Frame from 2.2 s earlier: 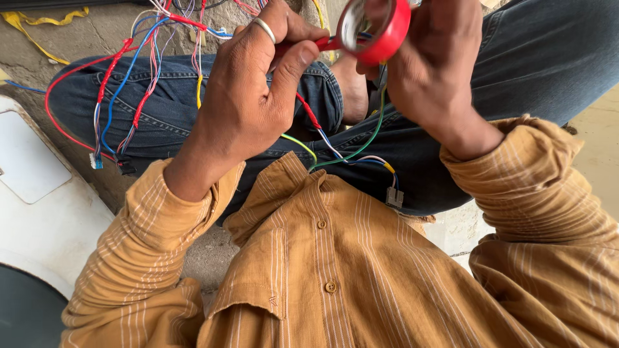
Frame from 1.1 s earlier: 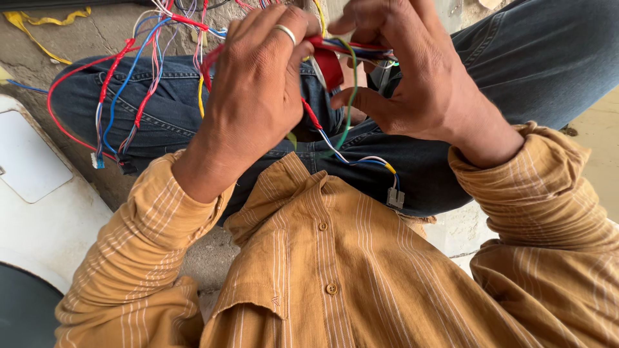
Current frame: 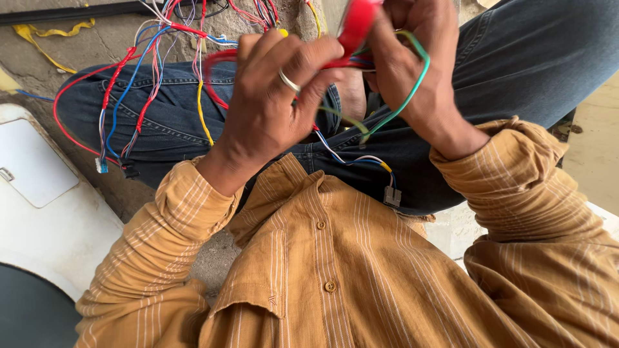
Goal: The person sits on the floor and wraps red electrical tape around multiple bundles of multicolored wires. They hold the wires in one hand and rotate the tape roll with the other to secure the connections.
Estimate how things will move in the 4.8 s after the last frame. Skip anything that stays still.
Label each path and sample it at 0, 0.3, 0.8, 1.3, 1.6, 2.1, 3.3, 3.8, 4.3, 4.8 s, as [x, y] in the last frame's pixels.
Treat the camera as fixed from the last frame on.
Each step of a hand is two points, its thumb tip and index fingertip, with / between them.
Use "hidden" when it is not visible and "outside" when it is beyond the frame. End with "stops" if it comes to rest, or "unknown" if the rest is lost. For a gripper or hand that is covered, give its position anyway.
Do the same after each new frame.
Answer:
red electrical tape roll: [358, 23] [324, 38] [346, 81] [330, 28] [326, 27] [336, 25] [321, 30] [330, 115] [354, 35] [346, 65]
multicolored wire harness: [339, 62] [324, 46] [316, 56] [312, 65] [330, 57] [294, 65] [310, 79] [312, 94] [340, 87] [327, 58]
left hand: [345, 71]/[341, 42] [314, 57]/[315, 35] [324, 60]/[326, 33] [332, 59]/[317, 38] [317, 57]/[310, 44] [326, 52]/[315, 33] [293, 91]/[297, 58] [302, 62]/[301, 74] [341, 101]/[329, 66] [314, 65]/[307, 54]
right hand: [370, 12]/[369, 12] [350, 63]/outside [350, 56]/[355, 49] [360, 37]/[383, 2] [364, 30]/[373, 20] [329, 62]/[331, 60] [367, 71]/[335, 35] [322, 106]/[321, 111] [349, 25]/outside [367, 76]/[324, 79]

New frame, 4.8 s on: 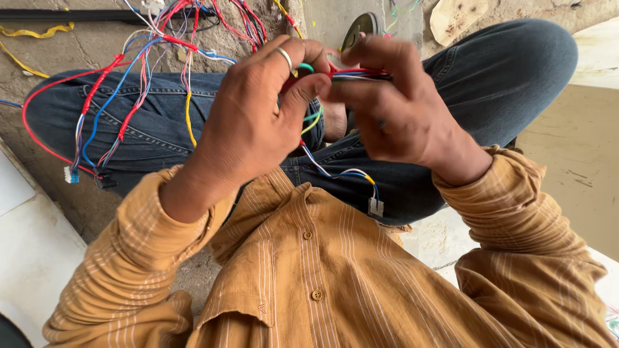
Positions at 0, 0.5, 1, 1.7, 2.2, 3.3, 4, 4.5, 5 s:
red electrical tape roll: [349, 81] [342, 107] [388, 69] [350, 51] [350, 140] [360, 51] [394, 42] [350, 106] [402, 28]
multicolored wire harness: [337, 72] [331, 77] [346, 84] [319, 91] [338, 106] [348, 63] [362, 77] [358, 74] [372, 71]
left hand: [327, 77]/[320, 68] [325, 74]/[327, 67] [347, 95]/[344, 45] [347, 74]/[329, 88] [349, 73]/[329, 85] [345, 67]/[346, 47] [353, 95]/[369, 76] [347, 72]/[350, 66] [358, 99]/[371, 68]
right hand: [368, 92]/[334, 91] [360, 91]/[340, 88] [383, 64]/[395, 51] [381, 73]/[423, 40] [338, 126]/[349, 120] [391, 79]/[395, 55] [389, 32]/[410, 14] [371, 88]/[353, 95] [407, 24]/[416, 11]

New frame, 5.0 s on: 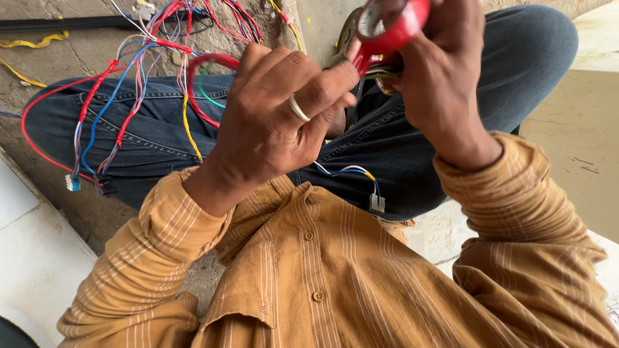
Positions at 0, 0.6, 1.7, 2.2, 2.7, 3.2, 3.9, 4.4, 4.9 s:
red electrical tape roll: [392, 23] [354, 81] [347, 47] [356, 51] [367, 57] [383, 64] [369, 31] outside [379, 37]
multicolored wire harness: [362, 68] [340, 55] [357, 22] [288, 108] [170, 72] [198, 23] outside [376, 29] [380, 11]
left hand: [348, 96]/[358, 64] [332, 58]/[333, 40] [319, 55]/[327, 33] unknown
right hand: [397, 18]/[405, 4] [388, 80]/[367, 56] [407, 54]/[416, 54] [395, 83]/[405, 82] [414, 50]/[430, 43] [408, 23]/[404, 7] [398, 20]/outside outside [398, 31]/outside

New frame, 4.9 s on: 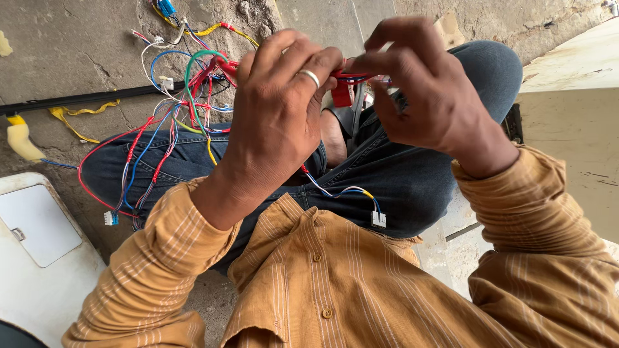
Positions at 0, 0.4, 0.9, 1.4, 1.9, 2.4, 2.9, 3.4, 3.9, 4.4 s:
red electrical tape roll: [342, 93] [379, 93] [347, 79] [387, 109] [350, 103] [396, 69] [354, 94] [392, 67] [349, 90] [345, 127]
multicolored wire harness: [340, 75] [334, 88] [352, 82] [343, 94] [346, 87] [338, 96] [343, 88] [351, 100] [336, 90] [335, 93]
left hand: [332, 83]/[337, 59] [339, 92]/[336, 51] [341, 100]/[355, 69] [338, 99]/[335, 76] [342, 100]/[338, 78] [327, 106]/[333, 71] [333, 97]/[336, 78] [340, 108]/[342, 96] [330, 89]/[329, 74] [326, 95]/[332, 87]
right hand: [358, 87]/[360, 62] [372, 74]/[381, 55] [380, 53]/[383, 21] [386, 85]/[394, 78] [377, 79]/[387, 26] [402, 55]/[403, 41] [381, 81]/[384, 42] [392, 60]/[400, 45] [386, 84]/[373, 49] [349, 105]/[348, 94]

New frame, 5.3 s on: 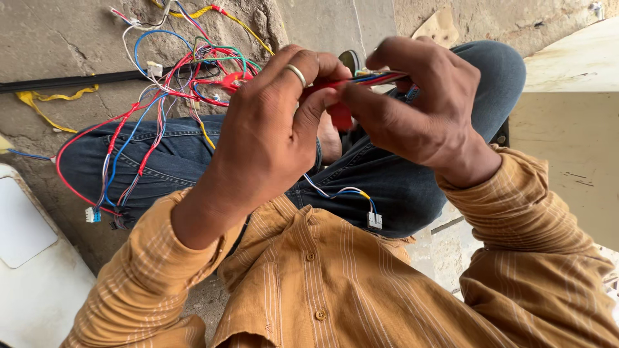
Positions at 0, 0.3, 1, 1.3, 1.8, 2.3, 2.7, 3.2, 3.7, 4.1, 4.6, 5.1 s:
red electrical tape roll: [340, 112] [390, 83] [348, 119] [397, 65] [347, 100] [407, 59] [352, 99] [397, 86] [338, 105] [366, 128] [325, 64] [358, 125]
multicolored wire harness: [337, 85] [347, 101] [343, 90] [346, 91] [348, 75] [361, 94] [349, 80] [347, 101] [340, 82] [344, 96] [340, 95] [338, 92]
left hand: [331, 88]/[335, 71] [335, 107]/[329, 100] [342, 92]/[343, 80] [335, 100]/[339, 79] [345, 88]/[348, 61] [347, 114]/[355, 81] [334, 100]/[342, 63] [341, 111]/[352, 77] [324, 96]/[333, 63] [334, 92]/[342, 84] [332, 105]/[330, 79] [331, 93]/[335, 79]
right hand: [352, 92]/[353, 91] [384, 70]/[399, 40] [356, 100]/[355, 100] [404, 44]/[407, 22] [382, 78]/[410, 19] [404, 50]/[416, 11] [377, 61]/outside [387, 66]/[398, 56] [360, 79]/[381, 23] [368, 104]/[388, 86] [353, 60]/[361, 21] [366, 97]/[368, 93]

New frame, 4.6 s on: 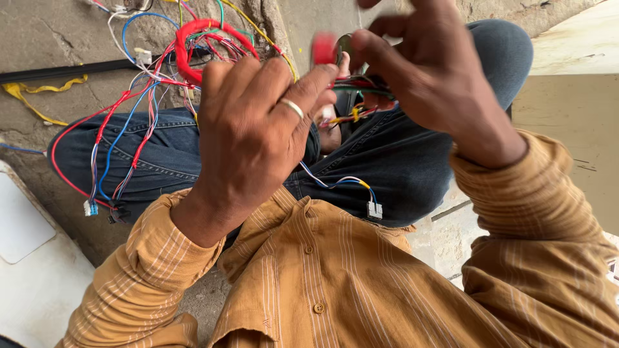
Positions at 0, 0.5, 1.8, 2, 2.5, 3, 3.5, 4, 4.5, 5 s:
red electrical tape roll: [325, 50] [360, 116] [393, 53] [357, 49] [319, 110] [371, 37] [325, 88] [393, 87] [331, 82] [368, 135]
multicolored wire harness: [340, 84] [338, 81] [340, 95] [331, 100] [312, 86] [359, 89] [327, 90] [337, 96] stops
left hand: [333, 95]/[330, 67] [331, 82]/[336, 67] [327, 95]/[330, 85] [347, 106]/[330, 89] [306, 80]/[325, 74] [332, 109]/[342, 77] [313, 90]/[324, 81] [329, 104]/[335, 88] [324, 108]/[335, 75] [328, 103]/[338, 84]
right hand: [355, 46]/[363, 3] [369, 86]/[370, 82] [386, 22]/[393, 7] [351, 42]/[357, 37] [348, 95]/[347, 79] [376, 32]/[373, 14] [342, 99]/[313, 95] [401, 70]/[412, 44] [368, 102]/[383, 43] [343, 134]/[374, 89]

